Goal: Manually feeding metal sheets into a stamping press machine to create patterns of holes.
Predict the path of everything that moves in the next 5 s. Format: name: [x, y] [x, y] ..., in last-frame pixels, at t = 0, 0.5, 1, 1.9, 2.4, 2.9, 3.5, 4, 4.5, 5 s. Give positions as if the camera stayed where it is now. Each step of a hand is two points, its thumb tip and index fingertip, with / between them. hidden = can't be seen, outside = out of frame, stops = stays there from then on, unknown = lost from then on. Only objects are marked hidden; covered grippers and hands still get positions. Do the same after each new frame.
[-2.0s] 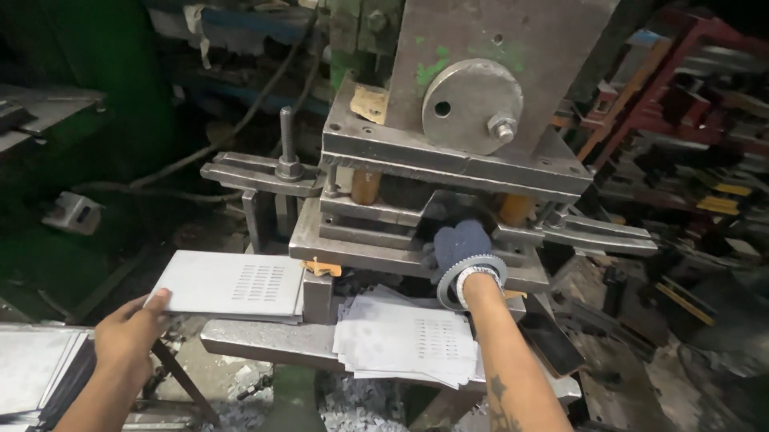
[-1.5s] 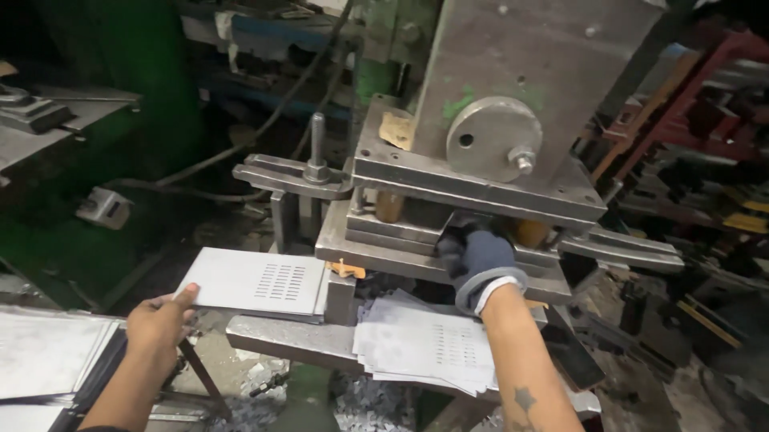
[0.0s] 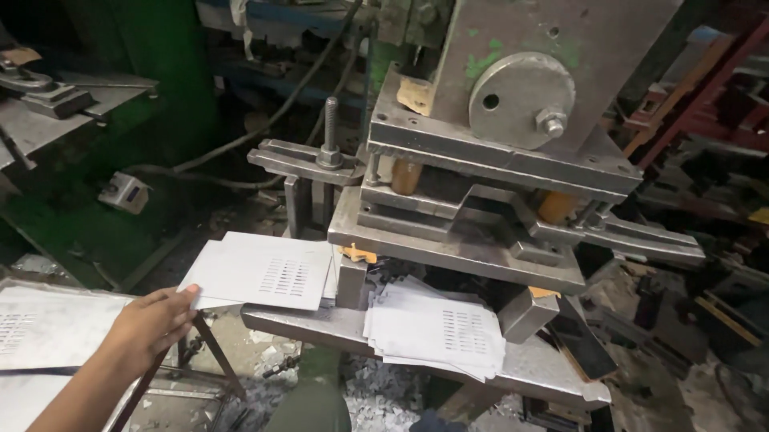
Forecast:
slotted metal sheet: [255, 274] [232, 279] [373, 255] [487, 204] [489, 203] [489, 210] [497, 204] [435, 335] stops
slotted metal sheet: hidden [287, 260] [287, 260] [287, 260] [244, 279] [245, 280] [243, 281] [197, 281] [449, 272] [490, 203]
left hand: [189, 286]/[189, 296] [146, 280]/[159, 296] [263, 266]/[287, 271] [268, 263]/[273, 263] [183, 279]/[166, 289] [176, 284]/[162, 303] [165, 289]/[162, 301] [105, 287]/[110, 295] [352, 266]/[364, 271] [351, 284]/[367, 291]

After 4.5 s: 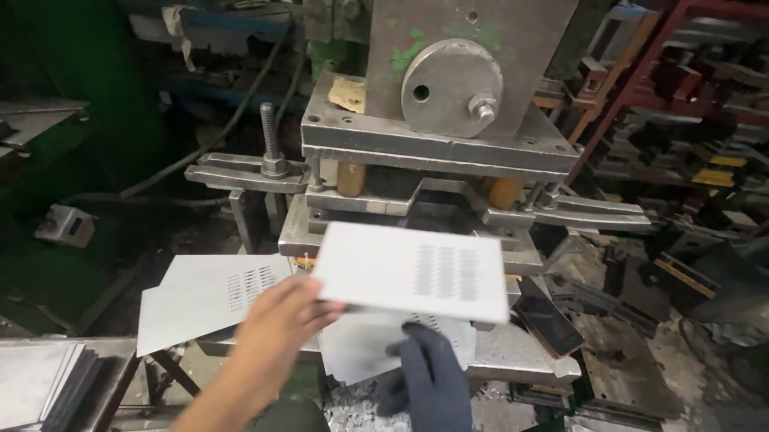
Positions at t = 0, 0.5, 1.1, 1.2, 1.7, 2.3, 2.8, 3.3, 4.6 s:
slotted metal sheet: [411, 271] [447, 198] [443, 197] [444, 198] [438, 200] [439, 194] [409, 324] [382, 327] [382, 327]
slotted metal sheet: [210, 306] [210, 306] [210, 306] [210, 306] [210, 306] [217, 301] [198, 290] [418, 250] [441, 193]
left hand: [307, 279]/[323, 282] [311, 297]/[330, 301] [174, 375]/[189, 376] [176, 375]/[194, 376] [147, 367]/[171, 362] [150, 341]/[149, 343] [108, 331]/[121, 330] [336, 264]/[349, 264] [169, 300]/[129, 302]
right hand: [409, 342]/[406, 328] [429, 225]/[429, 228] [427, 219]/[423, 230] [427, 220]/[423, 231] [428, 220]/[424, 234] [421, 218]/[418, 221] [438, 346]/[423, 347] [402, 313]/[406, 306] [426, 217]/[431, 227]

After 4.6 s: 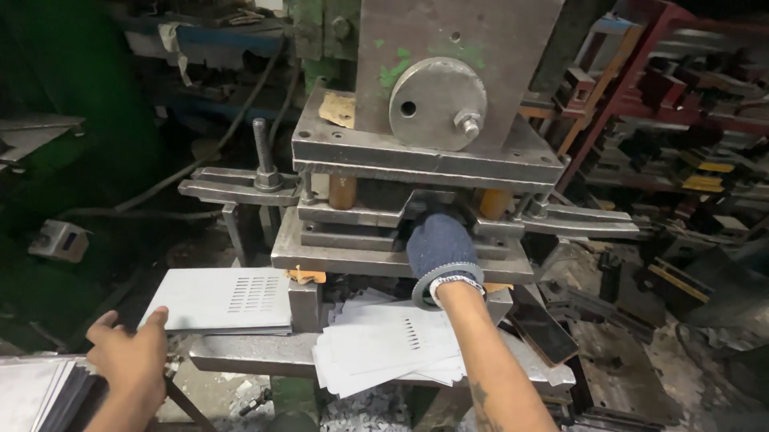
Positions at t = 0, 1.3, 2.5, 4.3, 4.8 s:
slotted metal sheet: [435, 206] [405, 339] [391, 353] [391, 353] hidden
slotted metal sheet: [221, 299] [206, 312] [448, 253] [451, 234] [430, 352]
left hand: [158, 316]/[117, 318] [118, 335]/[127, 345] [335, 271]/[358, 274] unknown
right hand: [420, 230]/[425, 241] [438, 372]/[420, 366] [420, 264]/[417, 265] [430, 284]/[419, 297] [449, 366]/[435, 375]

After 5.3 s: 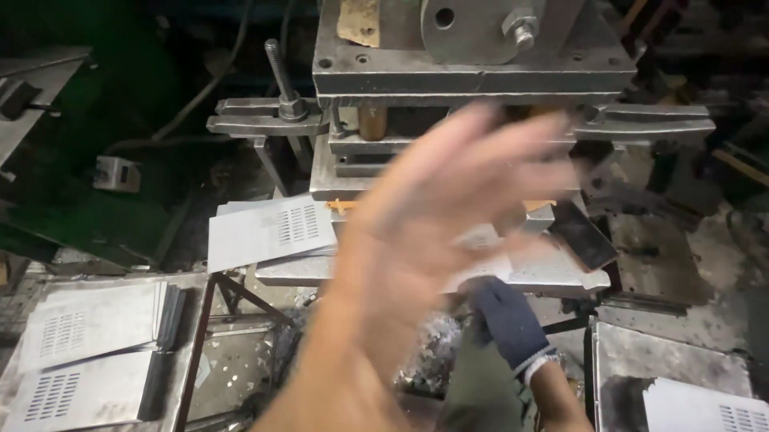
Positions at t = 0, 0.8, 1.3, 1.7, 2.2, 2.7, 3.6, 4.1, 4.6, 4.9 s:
slotted metal sheet: [270, 233] [235, 243] [368, 228] [467, 143] [472, 127] [471, 126] [467, 123] [442, 246] [428, 256] [428, 256]
slotted metal sheet: hidden [260, 196] [260, 196] [260, 196] [260, 196] [272, 218] [254, 223] [245, 227] [493, 172] [529, 148]
right hand: [479, 289]/[467, 298] [456, 325]/[446, 337] [436, 321]/[422, 320] [460, 178]/[453, 176] [475, 145]/[478, 154] [463, 148]/[469, 165] [464, 161]/[467, 160] [472, 273]/[456, 273] [444, 239]/[436, 235] [448, 147]/[447, 159]

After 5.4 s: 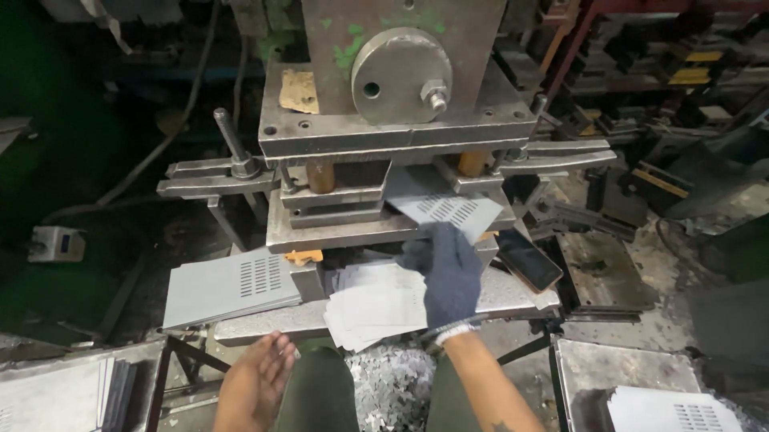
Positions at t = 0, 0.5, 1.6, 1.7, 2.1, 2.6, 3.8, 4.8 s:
slotted metal sheet: [442, 206] [425, 191] [413, 182] [415, 182] [410, 189] [383, 228] [383, 296] [383, 296]
slotted metal sheet: [228, 287] [228, 287] [228, 287] [228, 287] [228, 287] [228, 287] [231, 288] [219, 309]
left hand: [264, 341]/[277, 337] [259, 375]/[268, 372] [279, 372]/[287, 368] [285, 371]/[294, 366] [270, 379]/[280, 374] [222, 363]/[234, 363] [154, 324]/[164, 335] [163, 372]/[179, 362]
right hand: [447, 228]/[424, 234] [443, 217]/[424, 217] [407, 203]/[414, 212] [407, 209]/[414, 214] [414, 197]/[417, 205] [416, 246]/[405, 246] [428, 342]/[421, 368] [427, 384]/[420, 389]

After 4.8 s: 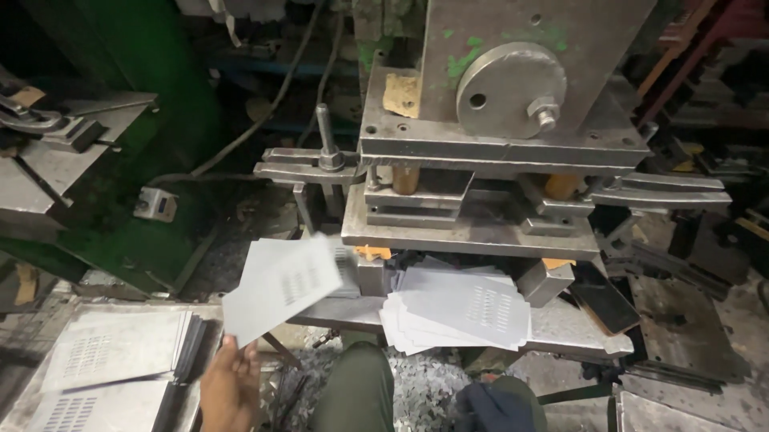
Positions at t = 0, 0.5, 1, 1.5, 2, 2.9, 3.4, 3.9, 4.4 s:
slotted metal sheet: [282, 289] [472, 244] [484, 188] [485, 191] [483, 195] [459, 302] [456, 308] stops
slotted metal sheet: hidden [295, 270] [295, 270] [295, 270] [295, 270] [280, 274] [402, 254] [489, 190] [487, 191]
left hand: [228, 339]/[242, 332] [395, 251]/[408, 261] [338, 289]/[348, 282] [237, 277]/[231, 271] [262, 293]/[227, 290] [216, 302]/[225, 298] [319, 290]/[332, 288] [402, 260]/[416, 256] [277, 326]/[288, 321]
right hand: [470, 398]/[463, 401] [458, 296]/[451, 285] [474, 204]/[479, 216] [478, 207]/[484, 221] [483, 206]/[482, 215] [489, 327]/[472, 328] [475, 331]/[461, 326] [477, 205]/[480, 209] [484, 228]/[489, 219]

